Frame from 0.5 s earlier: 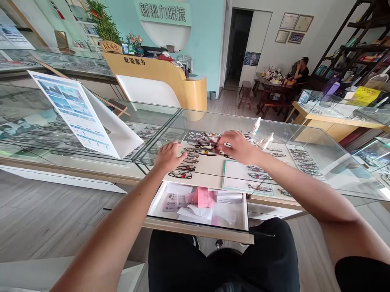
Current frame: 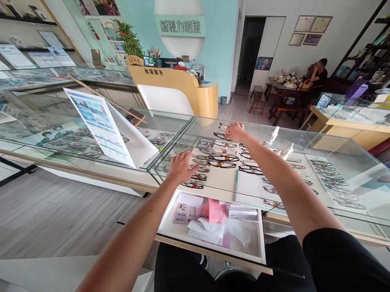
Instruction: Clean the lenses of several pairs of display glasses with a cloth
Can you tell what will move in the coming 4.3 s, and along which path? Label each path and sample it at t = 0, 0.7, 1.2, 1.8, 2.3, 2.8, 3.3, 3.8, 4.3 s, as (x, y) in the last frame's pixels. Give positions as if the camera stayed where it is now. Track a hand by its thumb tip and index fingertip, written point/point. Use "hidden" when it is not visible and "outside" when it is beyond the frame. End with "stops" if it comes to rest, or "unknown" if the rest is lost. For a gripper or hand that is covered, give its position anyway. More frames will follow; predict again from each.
bunch of black-framed glasses: (195, 182) (195, 182) (195, 182) (195, 182) (195, 182) (195, 182) (190, 182) (193, 185) (220, 222)
left hand: (198, 164)/(195, 157) (197, 164)/(195, 158) (197, 164)/(194, 158) (197, 165)/(195, 157) (197, 164)/(195, 158) (187, 161)/(182, 152) (189, 159)/(177, 152) stops
right hand: (227, 135)/(225, 138) (223, 134)/(226, 136) (223, 133)/(220, 130) (218, 130)/(222, 128) (195, 211)/(199, 211) (194, 186)/(194, 183) (193, 184)/(195, 183) (196, 188)/(196, 188) (219, 222)/(220, 221)

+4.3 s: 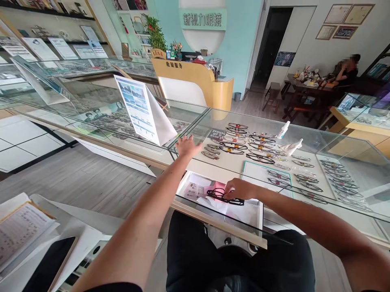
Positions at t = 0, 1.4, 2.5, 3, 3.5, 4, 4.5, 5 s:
bunch of black-framed glasses: (225, 196) (204, 138) stops
thin dark-framed glasses: (211, 155) (211, 155) (211, 155) (211, 157) (210, 160) (219, 199) (211, 125) (208, 129)
left hand: (201, 143)/(192, 136) (191, 143)/(188, 136) (190, 145)/(189, 138) stops
right hand: (223, 197)/(224, 197) (203, 139)/(205, 139) (211, 155)/(212, 154) unknown

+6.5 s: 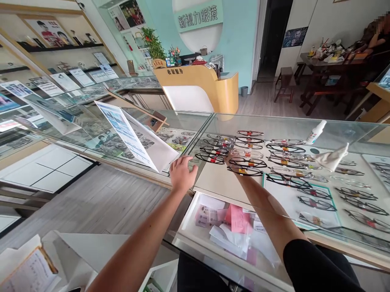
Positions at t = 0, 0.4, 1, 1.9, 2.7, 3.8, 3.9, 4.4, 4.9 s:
dark-framed glasses: hidden hidden (218, 174) (223, 178) (221, 132) (222, 127) stops
white drawer with wooden front: (230, 235) (230, 235) (230, 235) (230, 235) (230, 235) (230, 235) (230, 235) (230, 235) (237, 214)
left hand: (192, 166)/(193, 158) (191, 167)/(192, 160) (194, 165)/(192, 155) (198, 160)/(188, 152) (198, 162)/(188, 154) (196, 158)/(188, 152) (196, 158)/(187, 152) (199, 208)/(176, 183) (205, 212)/(191, 205)

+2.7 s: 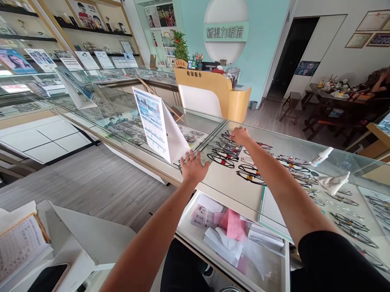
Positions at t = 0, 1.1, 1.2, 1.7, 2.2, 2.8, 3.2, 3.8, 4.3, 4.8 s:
white drawer with wooden front: (235, 240) (235, 240) (235, 240) (235, 240) (239, 223) (236, 215) (236, 215) (236, 215) hidden hidden
white and blue folded sign: (159, 127) (159, 127) (159, 127) (159, 127) (159, 127) (159, 127) (158, 127) (188, 74) hidden outside
left hand: (207, 161)/(198, 152) (206, 157)/(198, 150) (206, 157)/(198, 150) (207, 203)/(189, 174) (206, 210)/(192, 201) (175, 159)/(145, 145) (167, 153)/(147, 143) (184, 115)/(163, 102) outside (357, 220)/(345, 221)
right hand: (231, 136)/(232, 139) (328, 203)/(322, 194) (361, 218)/(355, 208) (365, 218)/(371, 207) (369, 221)/(376, 210) (369, 220)/(376, 211) (368, 219)/(373, 211) (386, 223)/(374, 216) outside outside

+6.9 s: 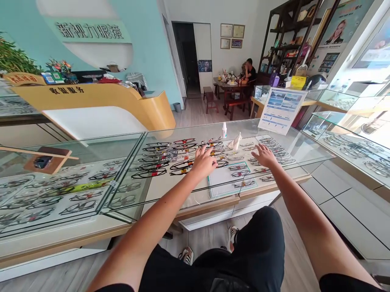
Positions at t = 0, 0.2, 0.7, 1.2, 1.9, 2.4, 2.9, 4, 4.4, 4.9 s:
black-framed glasses with yellow tag: (218, 165) (217, 162) (189, 132) (188, 131) (190, 131) (188, 131) (190, 133) (185, 130) (195, 130) (250, 114)
left hand: (215, 164)/(216, 166) (215, 163)/(215, 165) (189, 130)/(189, 135) (191, 136)/(190, 138) (194, 136)/(191, 138) (190, 134)/(190, 136) (192, 136)/(192, 138) (189, 135)/(188, 135) (193, 139)/(187, 133) (224, 131)/(218, 124)
right hand: (252, 152)/(255, 145) (251, 151)/(254, 145) (213, 140)/(212, 140) (191, 137)/(195, 142) (192, 136)/(196, 141) (202, 130)/(203, 134) (199, 134)/(204, 130) (194, 142)/(193, 131) (194, 139)/(191, 135) (243, 115)/(243, 111)

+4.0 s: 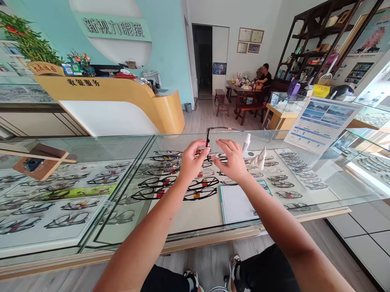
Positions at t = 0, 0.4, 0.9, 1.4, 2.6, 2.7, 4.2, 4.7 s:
black-framed glasses with yellow tag: (208, 144) (219, 144) (286, 128) (273, 130) (209, 147) (205, 150) (229, 137) (231, 135)
small white spray bottle: (246, 144) (246, 144) (246, 144) (247, 135) (181, 152) (183, 153) (146, 138) (133, 156)
left hand: (210, 148)/(207, 147) (215, 153)/(206, 145) (246, 142)/(239, 134) (245, 141)/(245, 137) (173, 130)/(187, 157) (182, 133)/(191, 156) (155, 135)/(153, 138) (145, 147)/(141, 148)
right hand: (213, 156)/(213, 142) (214, 152)/(211, 147) (278, 127)/(276, 121) (267, 130)/(267, 125) (204, 152)/(203, 158) (203, 154)/(201, 161) (229, 134)/(219, 139) (232, 133)/(223, 138)

